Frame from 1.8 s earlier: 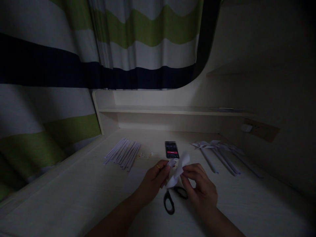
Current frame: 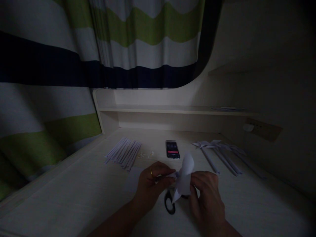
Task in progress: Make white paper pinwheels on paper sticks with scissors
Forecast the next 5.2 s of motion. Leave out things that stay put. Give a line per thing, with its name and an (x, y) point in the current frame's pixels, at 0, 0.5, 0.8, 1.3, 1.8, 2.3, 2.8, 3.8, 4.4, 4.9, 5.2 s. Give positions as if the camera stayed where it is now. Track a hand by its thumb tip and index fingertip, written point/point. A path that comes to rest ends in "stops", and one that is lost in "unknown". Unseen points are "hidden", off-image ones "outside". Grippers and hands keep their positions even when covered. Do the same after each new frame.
white paper pinwheel on a paper stick: (182, 178) (183, 180) (184, 185) (182, 178) (175, 174) (153, 163) (158, 160) (163, 151) (171, 140) (193, 147) (194, 150)
left hand: (174, 181)/(175, 175) (175, 185)/(176, 178) (176, 186)/(176, 179) (176, 182)/(175, 181) (169, 173)/(171, 173) (155, 160)/(154, 160) (159, 160)/(161, 160) (166, 163)/(168, 160) (172, 170)/(173, 166) (175, 177)/(175, 175) (174, 179)/(175, 177)
right hand: (191, 183)/(185, 184) (192, 184)/(186, 186) (191, 187)/(184, 189) (187, 184)/(181, 185) (186, 184)/(183, 182) (164, 187)/(162, 189) (160, 193)/(167, 198) (166, 180)/(167, 184) (178, 169)/(177, 172) (202, 166)/(202, 168) (202, 161)/(203, 164)

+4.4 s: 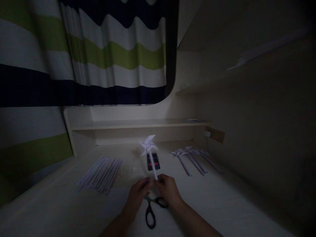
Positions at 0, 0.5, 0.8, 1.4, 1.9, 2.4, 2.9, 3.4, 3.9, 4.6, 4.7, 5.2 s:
white paper pinwheel on a paper stick: (151, 153) (171, 157) (172, 159) (174, 162) (174, 162) (173, 160) (175, 160) (174, 164) stops
black-handled scissors: (152, 205) (152, 205) (152, 205) (152, 205) (152, 205) (152, 205) (152, 205) (152, 205) (149, 206) (161, 199) stops
left hand: (151, 183)/(152, 179) (154, 190)/(155, 188) (155, 192)/(155, 189) (154, 193)/(155, 191) (154, 194)/(156, 192) (155, 195)/(157, 193) (155, 196)/(157, 194) (148, 189)/(150, 187) (129, 193)/(127, 186) stops
right hand: (158, 180)/(157, 184) (179, 173)/(180, 175) (178, 169)/(180, 172) (189, 170)/(188, 172) (192, 170)/(190, 172) (176, 171)/(180, 171) (182, 172)/(181, 173) (164, 178)/(165, 179) (153, 205)/(153, 199) (163, 192)/(162, 189) (162, 192)/(162, 188) (159, 193)/(159, 189)

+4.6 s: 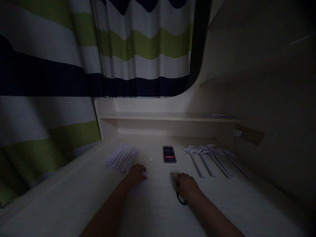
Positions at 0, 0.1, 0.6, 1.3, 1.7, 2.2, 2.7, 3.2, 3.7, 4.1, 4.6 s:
black-handled scissors: (179, 190) (179, 190) (178, 191) hidden hidden hidden hidden hidden (187, 190) stops
left hand: (146, 179)/(146, 171) (146, 179)/(146, 172) (146, 179)/(145, 173) (144, 178)/(145, 174) (145, 176)/(146, 173) (150, 179)/(148, 171) (149, 181)/(151, 174) stops
right hand: (178, 184)/(178, 181) (177, 183)/(177, 180) (175, 184)/(174, 180) (171, 183)/(170, 182) (166, 185)/(167, 186) (166, 185)/(167, 187) (165, 186)/(166, 188) stops

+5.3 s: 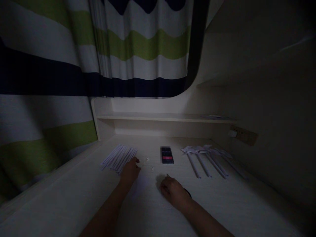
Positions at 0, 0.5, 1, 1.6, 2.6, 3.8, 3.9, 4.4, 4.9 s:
white paper square: (137, 184) (155, 179) (161, 172) (167, 174) (164, 168) (164, 166) (164, 166) (163, 168) (162, 168)
thin stack of white paper squares: (137, 185) (155, 179) (160, 173) (165, 174) (161, 168) stops
left hand: (139, 168)/(140, 163) (157, 172)/(156, 168) (152, 162)/(151, 160) (158, 173)/(162, 168) (157, 167)/(151, 158) (153, 164)/(153, 163) (152, 162)/(155, 163) (154, 164)/(154, 168) (154, 163)/(154, 168)
right hand: (162, 186)/(161, 190) (151, 189)/(149, 180) (167, 173)/(166, 167) (170, 173)/(167, 168) (170, 169)/(168, 169) (173, 167)/(174, 165) (173, 167)/(176, 168) (172, 168)/(175, 173) (172, 167)/(173, 173)

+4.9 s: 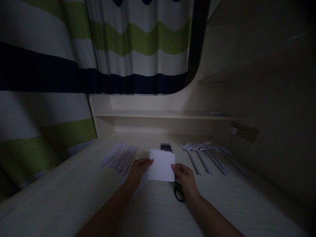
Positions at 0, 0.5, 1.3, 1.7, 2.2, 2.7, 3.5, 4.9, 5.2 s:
black-handled scissors: (178, 189) (178, 189) (178, 189) (178, 189) (178, 189) (178, 189) (178, 189) (175, 182) (175, 175)
white paper square: (162, 165) (162, 167) (167, 159) (168, 161) (161, 166) (163, 167) (167, 164) (143, 149) (144, 149)
thin stack of white paper squares: (161, 165) (160, 166) (142, 169) (137, 177) (141, 184) stops
left hand: (154, 160)/(154, 166) (154, 161)/(153, 166) (141, 159)/(138, 165) (133, 174)/(133, 165) (152, 161)/(155, 164) (156, 167)/(155, 169) (158, 168)/(156, 166) (145, 158)/(143, 157) (145, 157)/(143, 157)

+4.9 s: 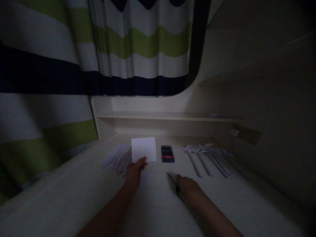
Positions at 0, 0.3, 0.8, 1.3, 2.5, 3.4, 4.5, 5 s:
black-handled scissors: (176, 184) (175, 177) (180, 164) (182, 166) (165, 176) stops
white paper square: (144, 150) (145, 150) (162, 163) (165, 163) (146, 152) stops
left hand: (146, 159)/(144, 158) (146, 159)/(144, 159) (159, 170)/(159, 171) (162, 171)/(164, 174) (152, 161)/(154, 164) (153, 162)/(156, 166) stops
right hand: (182, 189)/(177, 179) (178, 182)/(174, 173) (176, 164)/(177, 158) (177, 166)/(180, 160) (163, 177)/(160, 176) (163, 178)/(160, 176) stops

